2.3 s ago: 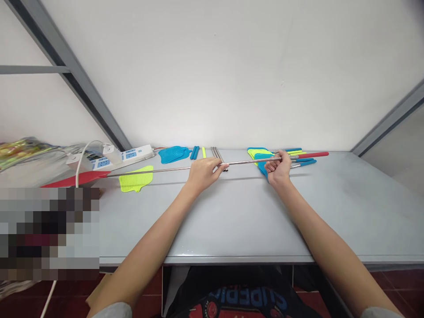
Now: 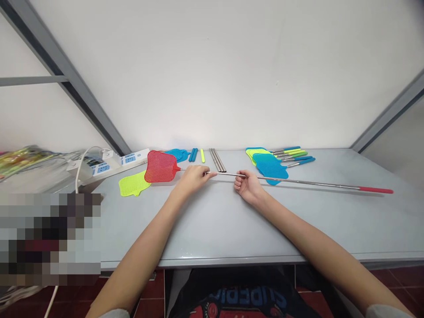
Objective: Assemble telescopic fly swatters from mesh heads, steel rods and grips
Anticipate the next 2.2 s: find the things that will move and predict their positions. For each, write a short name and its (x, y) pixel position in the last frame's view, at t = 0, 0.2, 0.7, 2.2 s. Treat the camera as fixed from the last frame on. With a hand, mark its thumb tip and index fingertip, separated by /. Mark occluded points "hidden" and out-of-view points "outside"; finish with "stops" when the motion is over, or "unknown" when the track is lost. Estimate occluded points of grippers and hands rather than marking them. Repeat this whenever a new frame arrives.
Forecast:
red telescopic fly swatter: (265, 178) (265, 180) (264, 180) (278, 182)
left hand: (216, 172)/(207, 181) (223, 177)/(216, 185) (224, 181)/(227, 185) (225, 185)/(227, 187)
right hand: (239, 171)/(241, 173) (233, 176)/(232, 175) (225, 183)/(221, 187) (232, 178)/(230, 183)

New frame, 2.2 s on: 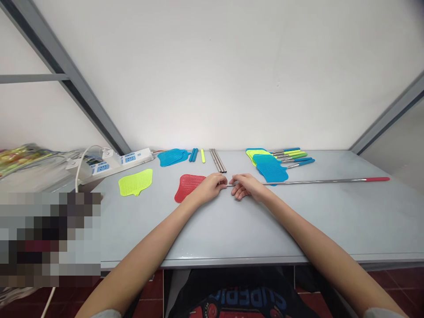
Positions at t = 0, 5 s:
red telescopic fly swatter: (278, 183) (243, 176)
left hand: (226, 185)/(227, 188) (212, 177)/(214, 179)
right hand: (233, 179)/(230, 183) (241, 166)/(238, 170)

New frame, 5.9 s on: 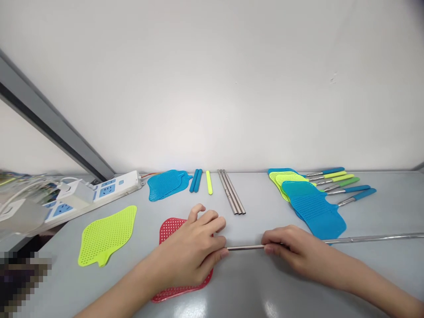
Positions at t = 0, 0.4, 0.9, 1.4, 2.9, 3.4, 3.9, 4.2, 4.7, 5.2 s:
red telescopic fly swatter: (255, 247) (265, 247) (270, 252) (264, 255) (267, 254) (271, 240) (272, 242) (272, 251) (273, 246) (276, 237)
left hand: (225, 249)/(211, 262) (224, 251)/(213, 264) (222, 255)/(215, 266) (230, 255)/(220, 268) (222, 257)/(230, 262) (220, 257)/(230, 258) (219, 257)/(230, 256) (222, 255)/(229, 259) (227, 252)/(229, 258) (225, 249)/(228, 254)
right hand: (267, 246)/(272, 260) (284, 244)/(298, 260) (286, 247)/(304, 263) (275, 253)/(292, 273) (276, 247)/(294, 269) (294, 246)/(304, 245) (289, 237)/(306, 246) (285, 245)/(307, 262) (297, 257)/(298, 254) (300, 234)/(312, 241)

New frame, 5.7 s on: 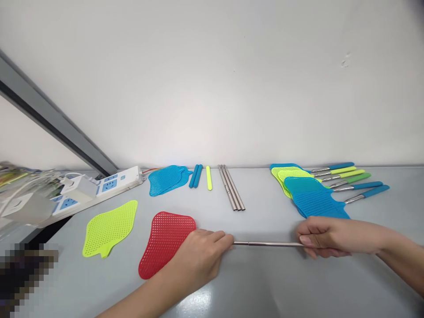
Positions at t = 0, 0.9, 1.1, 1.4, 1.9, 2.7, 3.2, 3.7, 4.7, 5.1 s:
red telescopic fly swatter: (273, 245) (268, 241) (263, 250) (267, 250) (270, 239) (271, 238) (271, 245) (267, 236) (261, 251) (259, 260)
left hand: (222, 246)/(227, 251) (223, 243)/(223, 249) (228, 247)/(227, 254) (233, 249)/(230, 255) (234, 241)/(219, 251) (231, 239)/(217, 250) (229, 240)/(218, 251) (232, 241)/(219, 244) (239, 252)/(227, 246) (238, 255)/(237, 250)
right hand: (298, 240)/(315, 258) (287, 246)/(303, 254) (276, 251)/(292, 270) (283, 263)/(290, 268) (299, 250)/(313, 245) (287, 239)/(307, 251) (288, 243)/(306, 269) (280, 239)/(295, 247) (269, 253)/(285, 265) (267, 253)/(280, 282)

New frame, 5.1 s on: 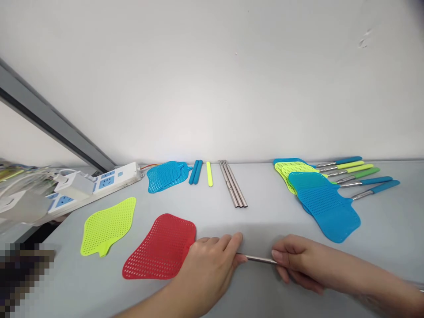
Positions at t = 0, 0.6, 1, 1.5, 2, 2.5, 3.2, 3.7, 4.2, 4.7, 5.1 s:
red telescopic fly swatter: (262, 260) (263, 248) (265, 226) (268, 221) (269, 231) (270, 222) (268, 233) (268, 236) (266, 244) (269, 238) (270, 236)
left hand: (240, 254)/(239, 248) (231, 239)/(235, 245) (202, 197)/(204, 187) (199, 197)/(198, 193) (197, 204)/(198, 201) (199, 202)/(200, 199) (204, 207)/(206, 204) stops
right hand: (271, 252)/(285, 282) (277, 249)/(287, 267) (289, 232)/(294, 248) (291, 223)/(304, 237) unknown

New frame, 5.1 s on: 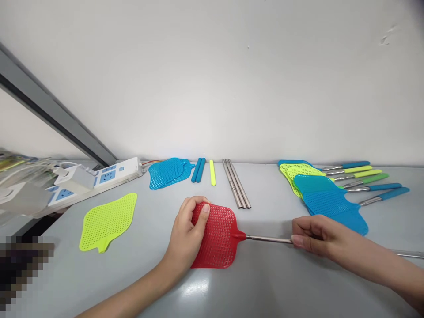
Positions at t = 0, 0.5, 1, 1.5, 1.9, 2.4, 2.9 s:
red telescopic fly swatter: (274, 239) (273, 251) (272, 251) (268, 245) (276, 235) (281, 227) (283, 231)
left hand: (207, 205)/(209, 206) (208, 211)/(211, 211) (208, 210)/(212, 210) (206, 204)/(210, 202) (201, 198)/(205, 198) stops
right hand: (288, 239)/(309, 251) (282, 248)/(307, 270) (281, 247)/(298, 273) (282, 243)/(288, 264) (306, 236)/(319, 254) (327, 235)/(342, 246) (327, 236)/(335, 250)

